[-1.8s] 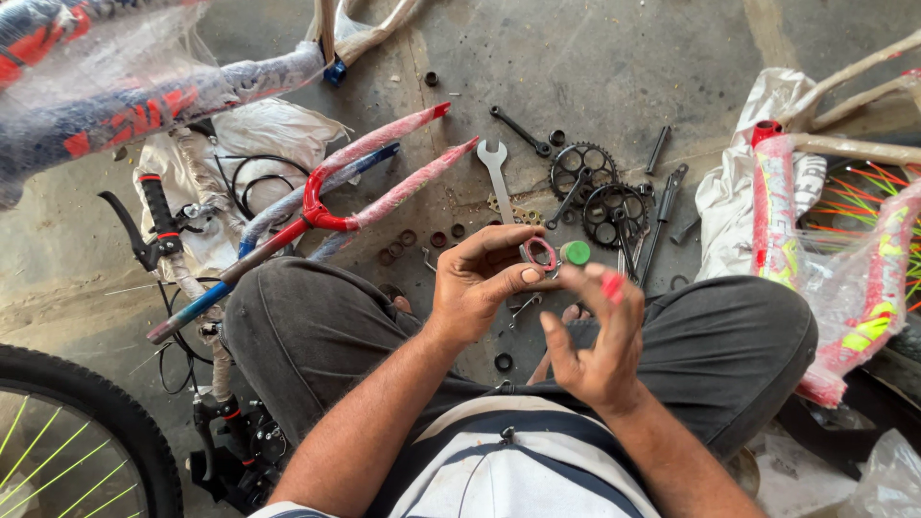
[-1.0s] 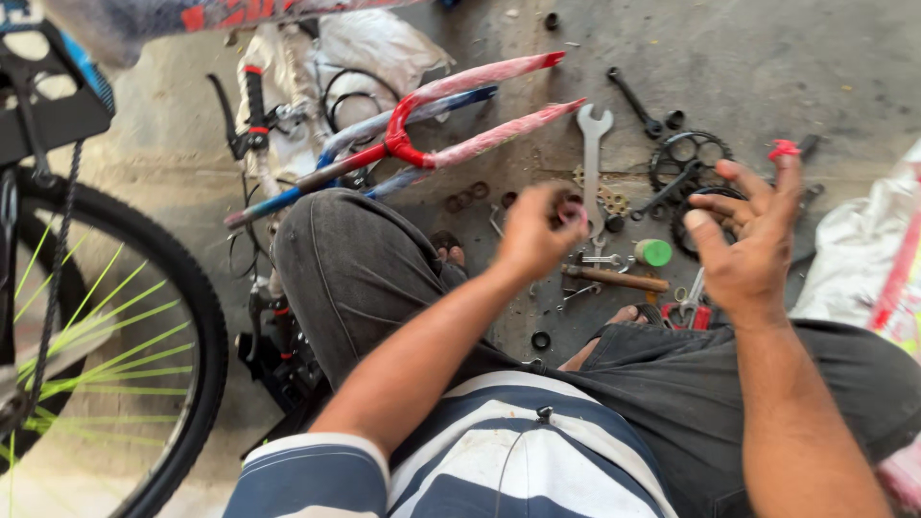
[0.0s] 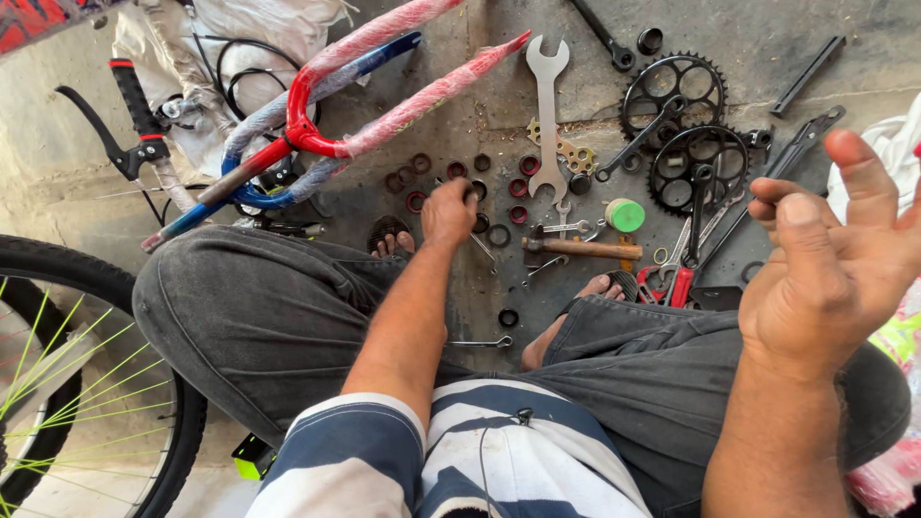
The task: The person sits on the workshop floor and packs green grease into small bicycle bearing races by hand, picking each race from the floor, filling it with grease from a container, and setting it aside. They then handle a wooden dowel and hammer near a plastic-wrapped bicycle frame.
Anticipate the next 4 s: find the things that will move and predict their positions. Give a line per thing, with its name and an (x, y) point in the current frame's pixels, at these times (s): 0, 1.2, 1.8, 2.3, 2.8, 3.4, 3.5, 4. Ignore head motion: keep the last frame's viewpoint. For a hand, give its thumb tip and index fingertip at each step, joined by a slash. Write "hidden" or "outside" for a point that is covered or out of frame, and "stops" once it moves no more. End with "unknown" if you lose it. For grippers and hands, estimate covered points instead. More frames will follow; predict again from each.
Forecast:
thin metal bearing race: (630, 163) (630, 163) (621, 178) (613, 191) (562, 209) (529, 190) (519, 192) (517, 251)
left hand: (474, 190)/(469, 181) (579, 200)/(577, 190) (618, 192)/(610, 189) (591, 187)/(614, 173) (544, 199)/(556, 171) (523, 176)/(549, 141) (509, 187)/(538, 139) (511, 255)/(524, 191)
right hand: (791, 215)/(910, 173) outside outside outside (593, 230)/(712, 160) (548, 217)/(647, 195) (549, 244)/(664, 198) (520, 328)/(555, 245)

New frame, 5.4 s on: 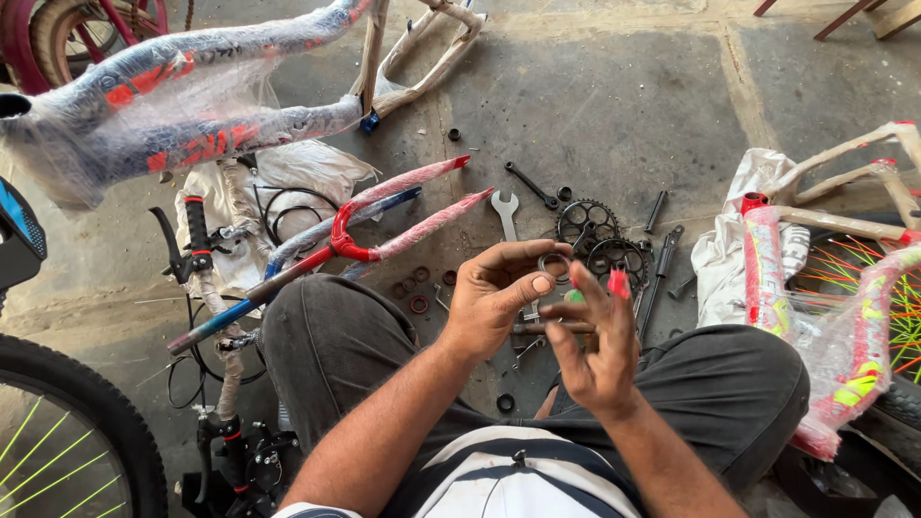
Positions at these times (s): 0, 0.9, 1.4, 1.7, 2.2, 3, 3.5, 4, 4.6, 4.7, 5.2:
thin metal bearing race: (554, 266) (571, 283) (564, 275) (560, 273) (570, 281) (573, 279) (575, 281) (577, 281) (570, 282) (571, 279) (549, 302)
left hand: (545, 280)/(549, 247) (553, 295)/(565, 256) (550, 291)/(556, 254) (552, 293)/(552, 252) (552, 296)/(561, 260) (562, 305)/(564, 262) (553, 298)/(558, 267) (552, 299)/(557, 267) (555, 306)/(553, 272) (555, 305)/(553, 270) (556, 324)/(551, 284)
right hand: (560, 327)/(618, 275) (588, 303)/(637, 233) (570, 336)/(646, 278) (561, 341)/(629, 282) (565, 330)/(641, 267) (589, 319)/(641, 258) (546, 337)/(627, 292) (557, 335)/(630, 280) (553, 347)/(615, 297) (554, 349)/(618, 300) (657, 259)/(746, 216)

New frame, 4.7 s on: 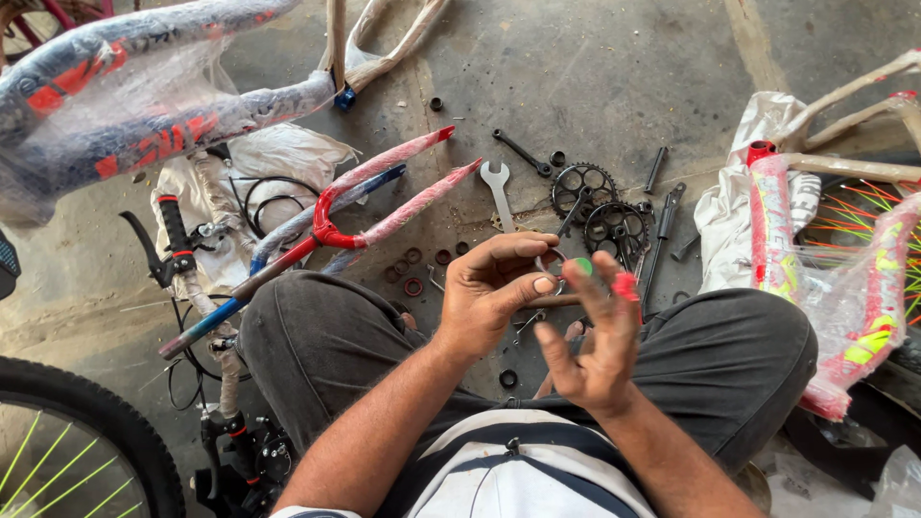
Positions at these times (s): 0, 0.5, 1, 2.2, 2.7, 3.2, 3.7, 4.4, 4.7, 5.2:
thin metal bearing race: (551, 263) (540, 280) hidden (441, 301) stops
black bearing race: (508, 378) (508, 378) (508, 378) hidden hidden (556, 250) (569, 251) (562, 244) stops
left hand: (546, 284)/(542, 247) (553, 299)/(545, 257) (457, 311)/(456, 290) (517, 402)/(518, 399) (509, 418)/(511, 413) (548, 251)/(557, 236) (560, 270)/(565, 225) (552, 263)/(559, 216) stops
right hand: (547, 328)/(611, 275) (654, 224)/(748, 171) (633, 225)/(681, 164) unknown

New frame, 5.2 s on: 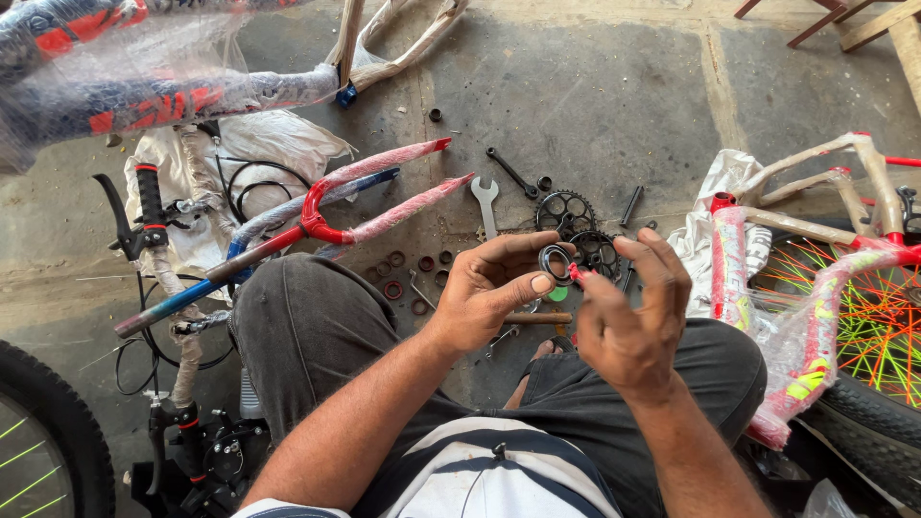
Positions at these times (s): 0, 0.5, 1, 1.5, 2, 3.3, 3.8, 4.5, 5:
left hand: (545, 281)/(554, 236) (547, 287)/(549, 240) (543, 289)/(556, 245) (543, 290)/(551, 249) (550, 309)/(556, 250) (545, 296)/(549, 246) (537, 289)/(558, 253) (544, 298)/(558, 247) (547, 301)/(552, 250)
right hand: (593, 289)/(590, 274) (573, 331)/(639, 268) (564, 309)/(651, 249) (557, 322)/(635, 265) (578, 301)/(625, 229) (529, 327)/(591, 298) (558, 338)/(648, 295) (612, 361)/(646, 268) (518, 368)/(619, 294)

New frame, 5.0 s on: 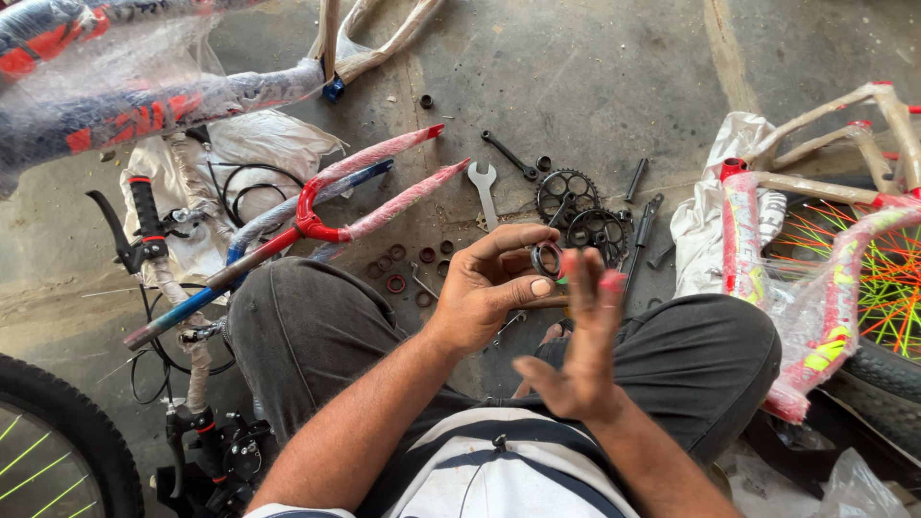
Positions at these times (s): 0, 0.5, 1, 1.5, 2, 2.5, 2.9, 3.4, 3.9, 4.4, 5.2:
black bearing race: (548, 260) (549, 259) (550, 256) (555, 260) (560, 266) (562, 272) (556, 264) (559, 280) (553, 267) (556, 273) (551, 265)
left hand: (545, 288)/(548, 235) (545, 287)/(544, 231) (541, 280)/(545, 229) (542, 283)/(545, 235) (549, 291)/(556, 243) (554, 298)/(563, 244) (546, 287)/(552, 241) (542, 293)/(563, 248) (543, 285)/(552, 239) stops
right hand: (519, 359)/(617, 278) (572, 300)/(610, 231) (608, 308)/(601, 242) (635, 310)/(582, 263) (612, 319)/(586, 267) (548, 343)/(592, 272) (557, 375)/(630, 271) (580, 300)/(639, 225) (556, 316)/(646, 276) (581, 304)/(623, 238) (555, 299)/(567, 267)

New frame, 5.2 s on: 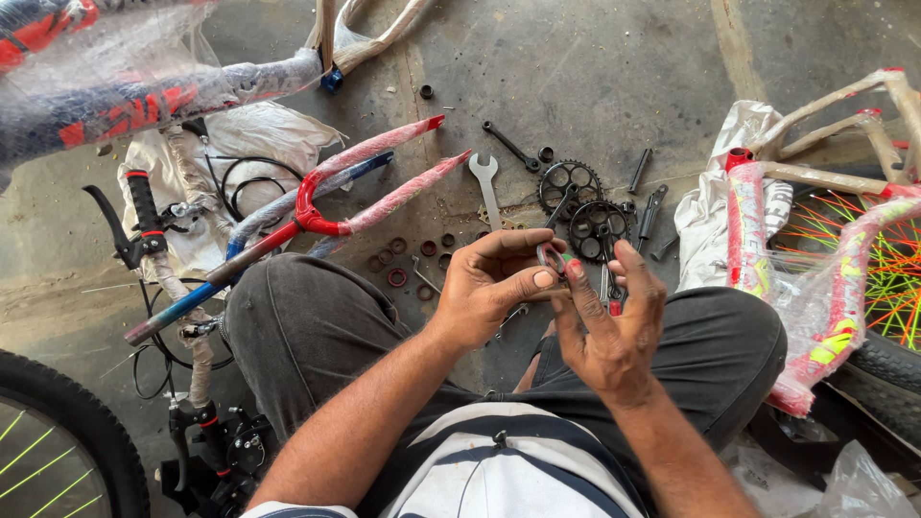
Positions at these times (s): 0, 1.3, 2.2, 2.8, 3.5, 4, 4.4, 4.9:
right hand: (557, 293)/(569, 261) (535, 329)/(591, 288) (527, 329)/(590, 290) (567, 339)/(582, 281) (560, 354)/(571, 267) (523, 356)/(578, 248) (526, 311)/(586, 240) (540, 335)/(604, 270)

